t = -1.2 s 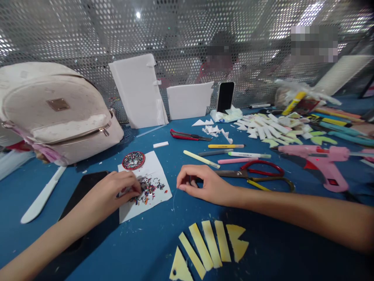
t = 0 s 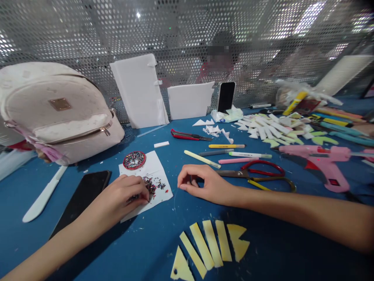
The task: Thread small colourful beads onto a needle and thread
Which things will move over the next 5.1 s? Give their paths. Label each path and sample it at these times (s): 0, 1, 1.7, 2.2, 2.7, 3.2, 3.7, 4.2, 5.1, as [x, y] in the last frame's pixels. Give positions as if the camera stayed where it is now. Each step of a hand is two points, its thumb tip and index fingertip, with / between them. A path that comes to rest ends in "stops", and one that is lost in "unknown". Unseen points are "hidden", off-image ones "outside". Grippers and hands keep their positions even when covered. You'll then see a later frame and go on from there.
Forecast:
thin needle with thread: [175, 195] [175, 195] [175, 195] [179, 191] [182, 186] [185, 181] [183, 185] stops
left hand: [146, 196]/[147, 203] [144, 197]/[148, 203] [145, 197]/[147, 203] [144, 194]/[144, 200] [170, 205]/[169, 202] [167, 208]/[169, 204] [168, 209]/[169, 203] [169, 210]/[169, 203] [165, 205]/[164, 201]
right hand: [181, 186]/[181, 189] [181, 186]/[181, 189] [181, 186]/[181, 190] [181, 188]/[180, 190] [189, 183]/[189, 185] [192, 177]/[194, 178] [190, 181]/[192, 183] stops

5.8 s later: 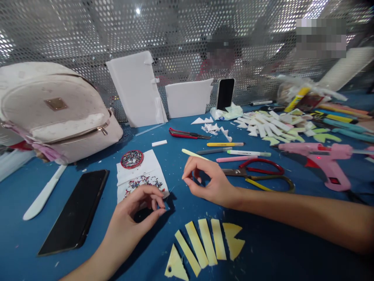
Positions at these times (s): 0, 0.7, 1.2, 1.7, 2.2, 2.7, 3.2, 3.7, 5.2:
thin needle with thread: [177, 183] [176, 184] [176, 184] [176, 184] [174, 191] [172, 199] [170, 207] [173, 204] [172, 214]
small blue bead: [167, 208] [168, 210] [168, 210] [167, 209] [163, 205] [162, 206] [169, 208] [168, 210] [171, 215]
left hand: [162, 205]/[162, 199] [164, 208]/[164, 201] [163, 208]/[164, 201] [162, 206]/[164, 199] [158, 203]/[159, 200] [158, 204]/[157, 208] [164, 205]/[164, 203] [163, 206]/[163, 203] [169, 211]/[166, 203]
right hand: [185, 180]/[186, 181] [185, 179]/[185, 181] [185, 180]/[185, 181] [186, 180]/[186, 181] [185, 179]/[185, 180] [180, 186]/[176, 182] [172, 204]/[171, 205] [178, 200]/[179, 204] [175, 208]/[175, 213]

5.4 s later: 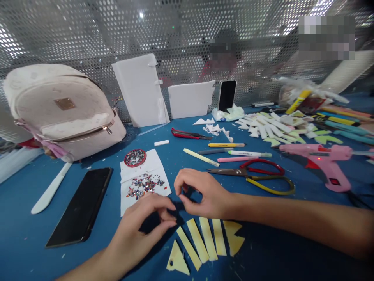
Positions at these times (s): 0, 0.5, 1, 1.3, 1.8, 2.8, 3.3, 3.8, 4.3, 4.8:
thin needle with thread: [177, 198] [174, 198] [173, 198] [175, 200] [174, 194] [173, 192] [175, 189] stops
tiny dark bead: hidden hidden hidden hidden hidden [158, 202] [165, 208] stops
left hand: [173, 216]/[174, 209] [175, 230]/[182, 236] [174, 226]/[180, 234] [163, 221]/[172, 225] [148, 193]/[147, 198] [155, 198]/[152, 205] [161, 205]/[155, 200] [162, 205]/[156, 200] [162, 205]/[157, 201] [161, 204]/[154, 199]
right hand: [183, 197]/[180, 198] [183, 191]/[176, 196] [176, 195]/[175, 196] [175, 192]/[177, 194] [176, 185]/[178, 188] [177, 185]/[179, 187] [180, 184]/[182, 186] [180, 183]/[182, 185] [182, 182]/[184, 184] [182, 181]/[184, 184]

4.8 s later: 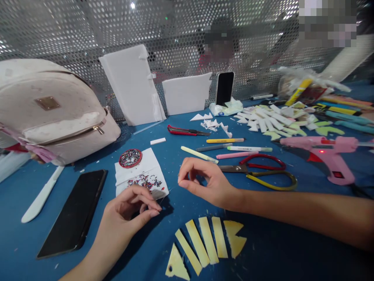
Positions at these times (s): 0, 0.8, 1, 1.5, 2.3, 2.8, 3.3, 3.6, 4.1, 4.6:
thin needle with thread: [173, 188] [173, 189] [172, 189] [173, 188] [172, 187] [170, 188] [169, 192] [169, 201] [168, 215] [168, 221]
tiny dark bead: [161, 211] [161, 211] [161, 212] [162, 213] [155, 203] [148, 196] [152, 200] [157, 207] [165, 217] [169, 222]
left hand: [157, 206]/[150, 201] [159, 207]/[152, 201] [159, 207]/[152, 202] [160, 207]/[152, 203] [151, 200]/[149, 201] [143, 196]/[145, 199] [148, 198]/[148, 196] [151, 205]/[151, 202] [161, 213]/[159, 208] [168, 214]/[155, 208]
right hand: [179, 183]/[181, 185] [178, 182]/[181, 185] [179, 182]/[181, 185] [178, 182]/[181, 185] [178, 181]/[180, 184] [177, 183]/[179, 187] [177, 187]/[178, 190] [176, 195]/[177, 200] [172, 212]/[173, 212] [169, 218]/[169, 215]

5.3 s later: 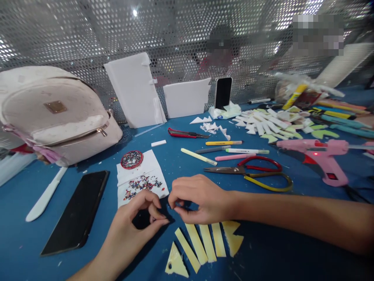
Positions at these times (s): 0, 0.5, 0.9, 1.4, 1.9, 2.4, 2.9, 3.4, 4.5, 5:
thin needle with thread: [169, 211] [169, 209] [169, 200] [172, 191] stops
left hand: [165, 215]/[159, 211] [162, 212]/[159, 208] [159, 209]/[156, 204] [157, 208]/[154, 202] [159, 212]/[155, 203] [161, 213]/[157, 200] [161, 212]/[156, 201] [162, 212]/[158, 200] [159, 209]/[157, 200] [153, 203]/[152, 197]
right hand: [178, 206]/[174, 211] [172, 209]/[172, 208] [174, 194]/[176, 195] [177, 182]/[182, 185] [177, 182]/[180, 185] [177, 183]/[179, 186] [177, 183]/[179, 187] [177, 183]/[179, 186] [178, 185]/[179, 190] [180, 184]/[180, 191]

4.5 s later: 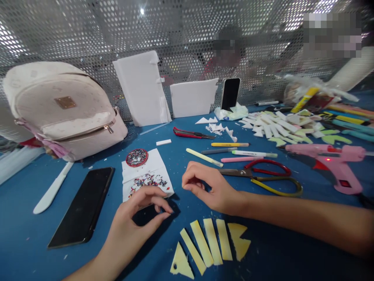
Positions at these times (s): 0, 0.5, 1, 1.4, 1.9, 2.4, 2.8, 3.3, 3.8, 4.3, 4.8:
thin needle with thread: [178, 191] [178, 190] [178, 191] [178, 193] [178, 196] [177, 196] [177, 193] [176, 192] [177, 192] [176, 195] [175, 206]
left hand: [165, 208]/[163, 199] [159, 202]/[158, 195] [157, 202]/[162, 204] [159, 203]/[163, 203] [157, 199]/[156, 198] [155, 199]/[158, 200] [155, 198]/[158, 201] [154, 198]/[153, 196] [156, 201]/[155, 201] [156, 202]/[158, 204] [167, 206]/[170, 213]
right hand: [186, 185]/[187, 190] [187, 184]/[187, 191] [187, 186]/[187, 191] [185, 188]/[186, 192] [188, 192]/[187, 197] [186, 191]/[186, 195] [184, 188]/[185, 192] [184, 187]/[185, 191] [185, 188]/[186, 192] [184, 191]/[185, 195] [181, 206]/[178, 206]

